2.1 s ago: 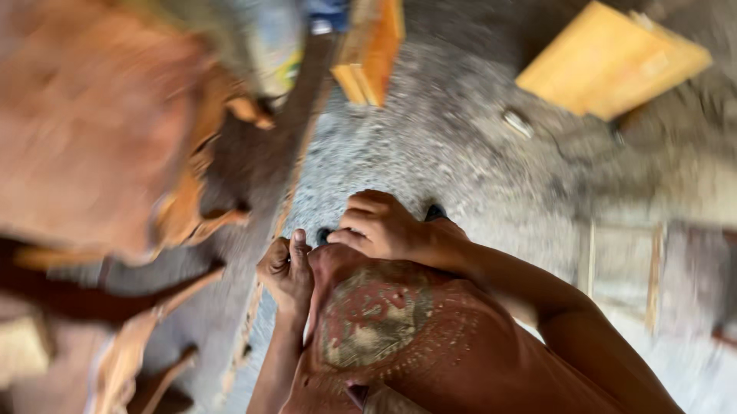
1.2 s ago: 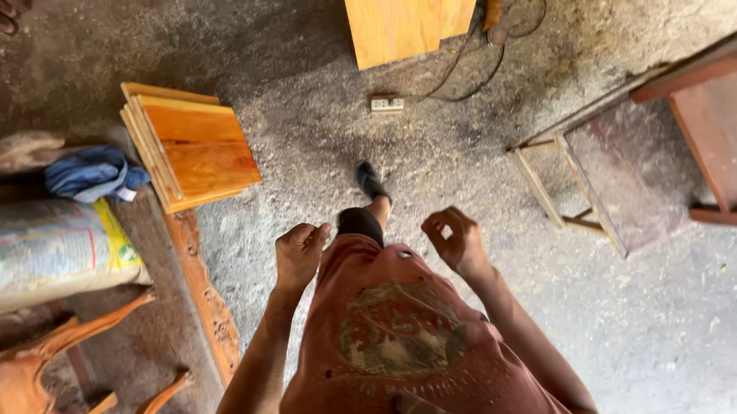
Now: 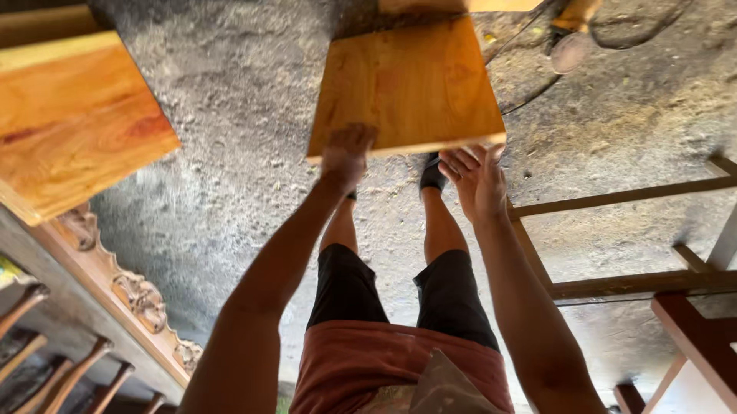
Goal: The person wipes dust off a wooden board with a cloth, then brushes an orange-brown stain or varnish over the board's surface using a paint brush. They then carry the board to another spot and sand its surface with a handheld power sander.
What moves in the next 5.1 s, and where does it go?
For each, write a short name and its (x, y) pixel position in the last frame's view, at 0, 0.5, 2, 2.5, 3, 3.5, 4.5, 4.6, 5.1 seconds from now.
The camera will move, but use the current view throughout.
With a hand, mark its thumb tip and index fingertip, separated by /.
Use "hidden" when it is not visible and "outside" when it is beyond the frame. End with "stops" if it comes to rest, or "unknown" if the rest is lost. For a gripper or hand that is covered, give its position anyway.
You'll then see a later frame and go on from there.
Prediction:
wooden board with pink patches: (405, 86) (408, 106) (542, 354) (535, 361) stops
orange and black handheld power sander: (573, 18) (573, 18) (573, 18) (573, 18) (573, 18) (560, 125) (442, 380) (444, 369) (476, 350)
left hand: (370, 136)/(382, 115) (393, 177)/(375, 137) (495, 331)/(481, 303) (482, 208)/(493, 181) unknown
right hand: (505, 128)/(461, 117) (445, 135)/(453, 126) (516, 382)/(553, 397) (485, 330)/(520, 330) (440, 258)/(456, 245) (455, 247)/(471, 241) (440, 403)/(442, 380) (446, 391)/(446, 372) (477, 362)/(486, 355)

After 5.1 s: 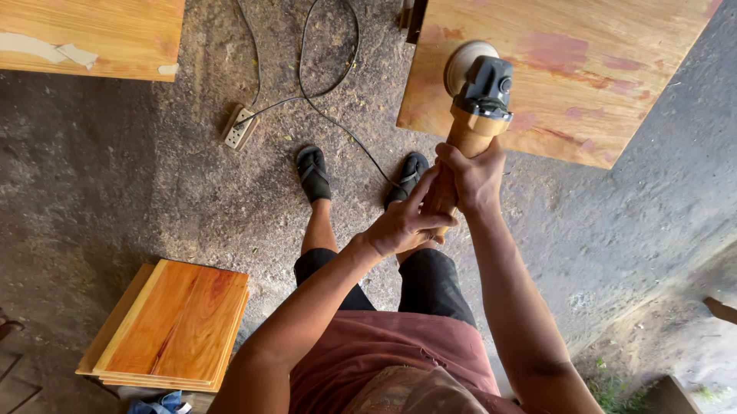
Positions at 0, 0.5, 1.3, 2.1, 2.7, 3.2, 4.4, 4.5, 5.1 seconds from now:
wooden board with pink patches: (553, 63) (553, 63) (553, 63) (553, 63) (564, 39) (566, 24) stops
orange and black handheld power sander: (470, 136) (465, 114) (526, 128) (563, 117) (457, 85) (449, 89) (488, 9) (518, 8) (498, 23)
left hand: (458, 247)/(477, 207) (428, 93)/(433, 89) (427, 98)/(432, 98) (444, 84)/(441, 78) (437, 110)/(430, 107) (433, 112)/(422, 116) (453, 92)/(413, 21) stops
right hand: (443, 143)/(460, 126) (434, 116)/(464, 94) (497, 128)/(523, 105) (528, 113)/(561, 88) (425, 83)/(453, 53) (415, 94)/(449, 60) (450, 9)/outside (469, 1)/outside (457, 15)/outside

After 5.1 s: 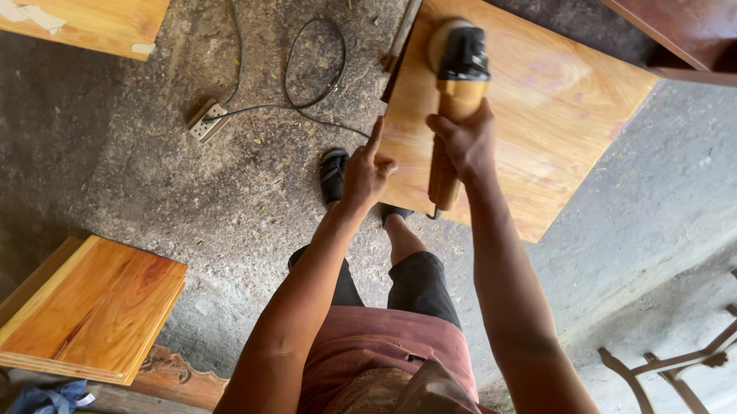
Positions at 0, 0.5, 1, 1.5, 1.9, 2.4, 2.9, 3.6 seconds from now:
orange and black handheld power sander: (458, 108) (438, 89) (434, 88) (450, 100) (491, 107) (594, 142) (567, 156) (606, 187)
left hand: (408, 153)/(387, 90) (404, 155)/(386, 90) (405, 155)/(385, 90) (406, 154)/(388, 91) (406, 153)/(385, 92) (419, 152)/(395, 81) (421, 152)/(403, 83) (424, 154)/(410, 84)
right hand: (423, 99)/(447, 77) (405, 94)/(431, 75) (399, 89)/(429, 70) (410, 96)/(437, 75) (453, 93)/(477, 80) (571, 110)/(590, 105) (534, 137)/(559, 119) (584, 167)/(599, 161)

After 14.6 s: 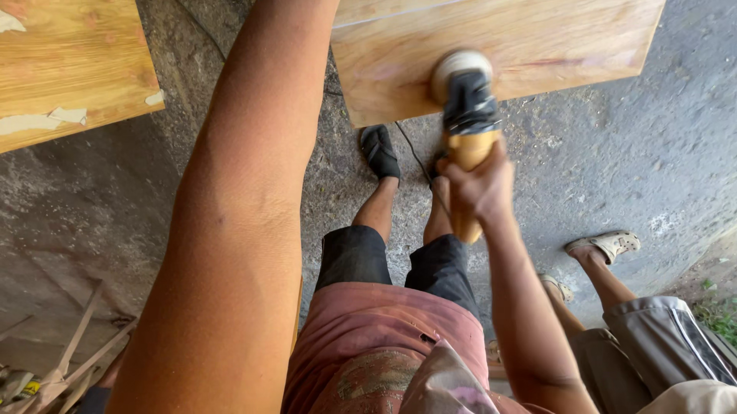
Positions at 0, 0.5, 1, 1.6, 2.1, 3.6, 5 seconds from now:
wooden board with pink patches: (489, 29) (489, 29) (489, 29) outside (408, 69) (472, 3) outside
orange and black handheld power sander: (470, 147) (480, 156) (669, 147) (721, 228) (718, 228) outside (547, 63)
right hand: (439, 162)/(469, 131) (459, 174)/(487, 147) (635, 150)/(660, 136) (684, 222)/(710, 213) (679, 228)/(700, 213) outside (503, 75)/(532, 43)

